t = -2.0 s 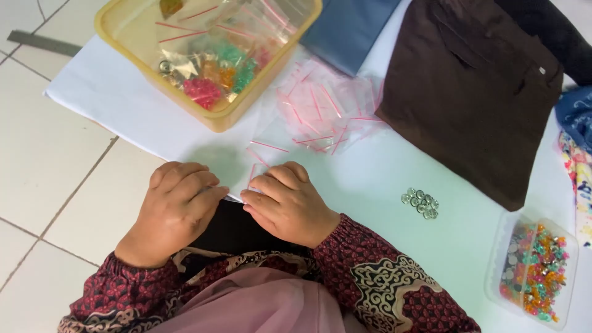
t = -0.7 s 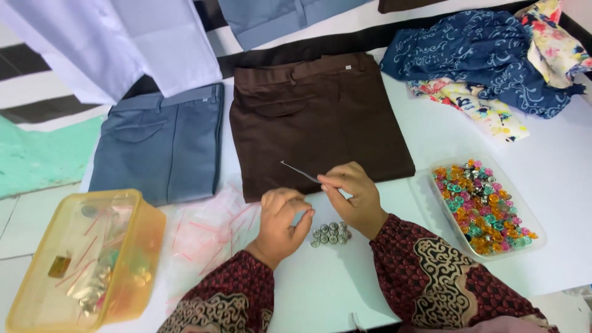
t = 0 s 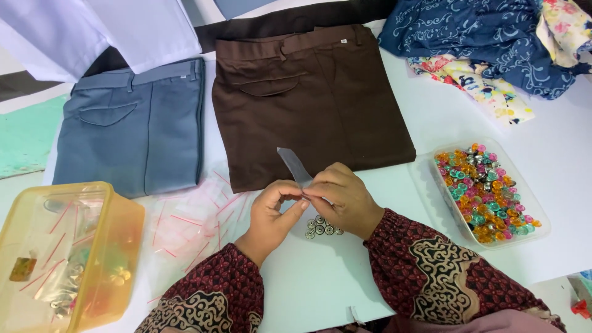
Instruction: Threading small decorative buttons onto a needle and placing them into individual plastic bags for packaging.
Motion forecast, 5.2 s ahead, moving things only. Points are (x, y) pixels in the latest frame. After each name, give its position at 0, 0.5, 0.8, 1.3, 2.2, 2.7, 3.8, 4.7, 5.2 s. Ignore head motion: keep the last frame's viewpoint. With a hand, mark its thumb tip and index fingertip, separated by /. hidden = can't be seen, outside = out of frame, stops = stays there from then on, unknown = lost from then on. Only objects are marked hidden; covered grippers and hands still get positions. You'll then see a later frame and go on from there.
small clear zip bag: (295, 168) (300, 163) (311, 166) (307, 168) (319, 173) (308, 170) (296, 176) (313, 205) (299, 200)
left hand: (307, 200)/(301, 193) (307, 199)/(303, 196) (314, 206)/(302, 200) (308, 200)/(299, 200) (307, 200)/(302, 200) (304, 201)/(306, 199) (321, 208)/(315, 199) (315, 208)/(317, 190) (313, 204)/(305, 180)
right hand: (308, 191)/(304, 193) (312, 187)/(305, 187) (310, 194)/(305, 193) (309, 198)/(303, 196) (310, 199)/(306, 201) (312, 200)/(309, 199) (325, 192)/(315, 192) (315, 201)/(320, 200) (326, 195)/(325, 190)

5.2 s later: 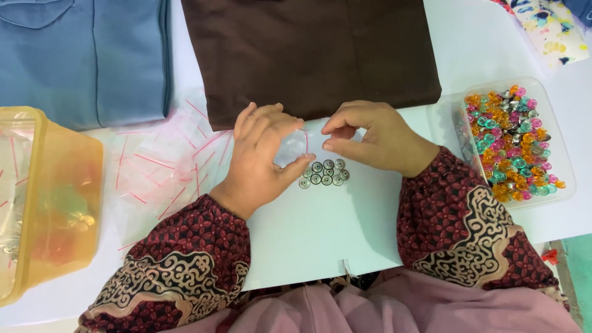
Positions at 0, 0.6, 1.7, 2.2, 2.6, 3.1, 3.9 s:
small clear zip bag: (293, 148) (287, 143) (281, 129) (301, 152) (288, 139) (286, 140) (295, 151)
round silver button: (339, 164) (333, 146) hidden hidden hidden hidden hidden
round silver button: (328, 164) (328, 164) (328, 164) (328, 164) (328, 164) (324, 163) (332, 137)
left hand: (309, 153)/(302, 124) (307, 151)/(295, 117) (301, 146)/(282, 105) (324, 170)/(310, 124) (309, 154)/(290, 111) (307, 153)/(288, 111) (317, 166)/(303, 124)
right hand: (327, 144)/(327, 137) (341, 147)/(341, 146) (349, 161)/(351, 163) (332, 147)/(326, 135) (355, 125)/(338, 143) (337, 149)/(328, 159) (336, 137)/(332, 139)

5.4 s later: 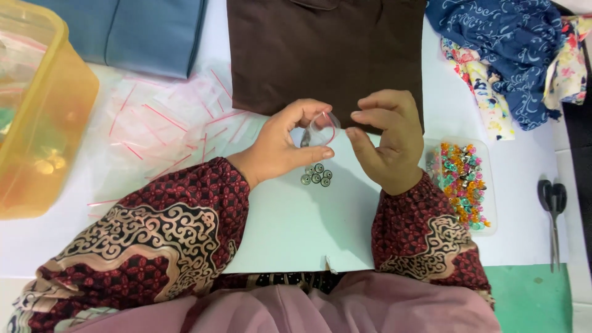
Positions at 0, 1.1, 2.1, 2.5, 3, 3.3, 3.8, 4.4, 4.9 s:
small clear zip bag: (319, 130) (319, 140) (306, 112) (322, 152) (317, 124) (317, 126) (326, 159) (312, 118) (323, 150)
round silver button: (327, 174) (342, 157) hidden hidden hidden hidden hidden hidden hidden
round silver button: (326, 182) (326, 182) (328, 184) (360, 156) hidden hidden hidden hidden hidden
round silver button: (319, 168) (319, 168) (319, 168) (319, 170) (318, 171) (324, 170) (352, 165) hidden hidden
round silver button: (316, 179) (316, 179) (316, 179) (316, 179) (316, 179) (316, 179) (315, 180) (314, 182) (362, 172)
left hand: (334, 153)/(327, 109) (335, 160)/(333, 118) (321, 123)/(317, 96) (332, 172)/(338, 134) (330, 141)/(327, 107) (329, 145)/(325, 108) (337, 180)/(344, 143) (327, 137)/(318, 99) (334, 168)/(336, 131)
right hand: (349, 125)/(352, 117) (346, 158)/(341, 158) (330, 186)/(329, 182) (355, 161)/(361, 155) (323, 173)/(317, 167) (325, 172)/(324, 171) (351, 164)/(351, 168) (316, 183)/(315, 177) (357, 176)/(365, 169)

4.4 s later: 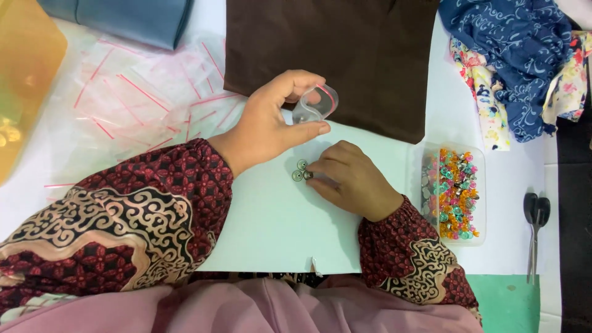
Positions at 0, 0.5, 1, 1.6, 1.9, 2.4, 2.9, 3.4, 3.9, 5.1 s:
small clear zip bag: (314, 105) (322, 142) (330, 127) (311, 113) (322, 149) (309, 100) (316, 126) (320, 141) (299, 125) (318, 90)
round silver button: (308, 175) (361, 169) hidden hidden hidden hidden hidden hidden hidden hidden
round silver button: (302, 165) (302, 165) (302, 165) (318, 166) (355, 164) hidden hidden hidden hidden hidden
round silver button: (297, 176) (297, 176) (297, 176) (297, 176) (296, 175) (294, 174) (352, 163) hidden hidden hidden
left hand: (329, 128)/(323, 83) (332, 162)/(339, 122) (338, 148)/(339, 101) (325, 135)/(323, 94) (330, 169)/(339, 133) (326, 120)/(317, 80) (329, 141)/(330, 102) (326, 159)/(336, 121) (315, 108)/(320, 100) (298, 122)/(302, 103)
right hand: (310, 177)/(309, 170) (356, 173)/(366, 167) (318, 166)/(315, 162) (322, 163)/(320, 165) (353, 164)/(355, 168) (299, 179)/(291, 177) (351, 168)/(349, 172) (323, 156)/(342, 140) (324, 112)/(329, 98) (321, 116)/(334, 83)

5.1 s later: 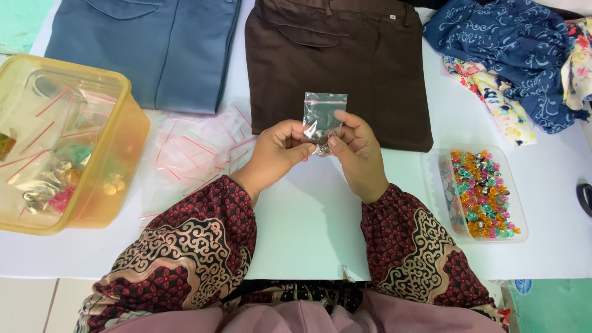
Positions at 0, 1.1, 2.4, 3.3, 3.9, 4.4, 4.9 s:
small clear zip bag: (324, 122) (316, 120) (319, 125) (333, 130) (321, 126) (319, 122) (322, 128)
right hand: (329, 141)/(335, 114) (325, 149)/(333, 119) (328, 143)/(334, 119) (335, 144)/(336, 124) (325, 151)/(332, 126) (326, 154)/(331, 124) (332, 143)/(332, 130)

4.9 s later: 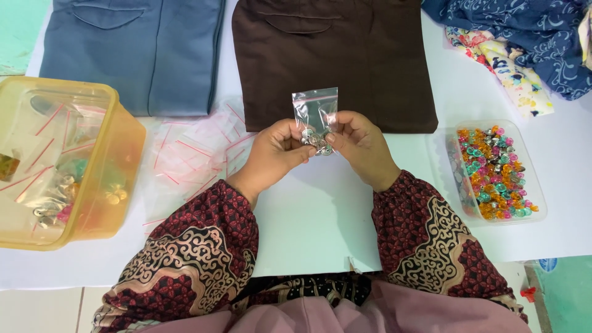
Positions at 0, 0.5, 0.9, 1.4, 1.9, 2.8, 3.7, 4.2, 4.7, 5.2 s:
small clear zip bag: (315, 120) (314, 131) (319, 147) (318, 149) (318, 148) (320, 152) (319, 149) (317, 150) (308, 167) (169, 257)
left hand: (315, 150)/(309, 140) (310, 139)/(314, 133) (312, 143)/(315, 132) (306, 141)/(312, 130) (311, 140)/(314, 131) (309, 145)/(316, 135) (304, 136)/(311, 129) (302, 137)/(310, 135) (301, 164)/(304, 162) (140, 266)/(140, 252)
right hand: (326, 136)/(326, 122) (321, 142)/(320, 132) (322, 143)/(320, 135) (324, 142)/(323, 137) (325, 142)/(323, 135) (325, 145)/(324, 137) (336, 131)/(329, 132) (335, 133)/(330, 138) (328, 149)/(324, 148) (192, 225)/(197, 228)

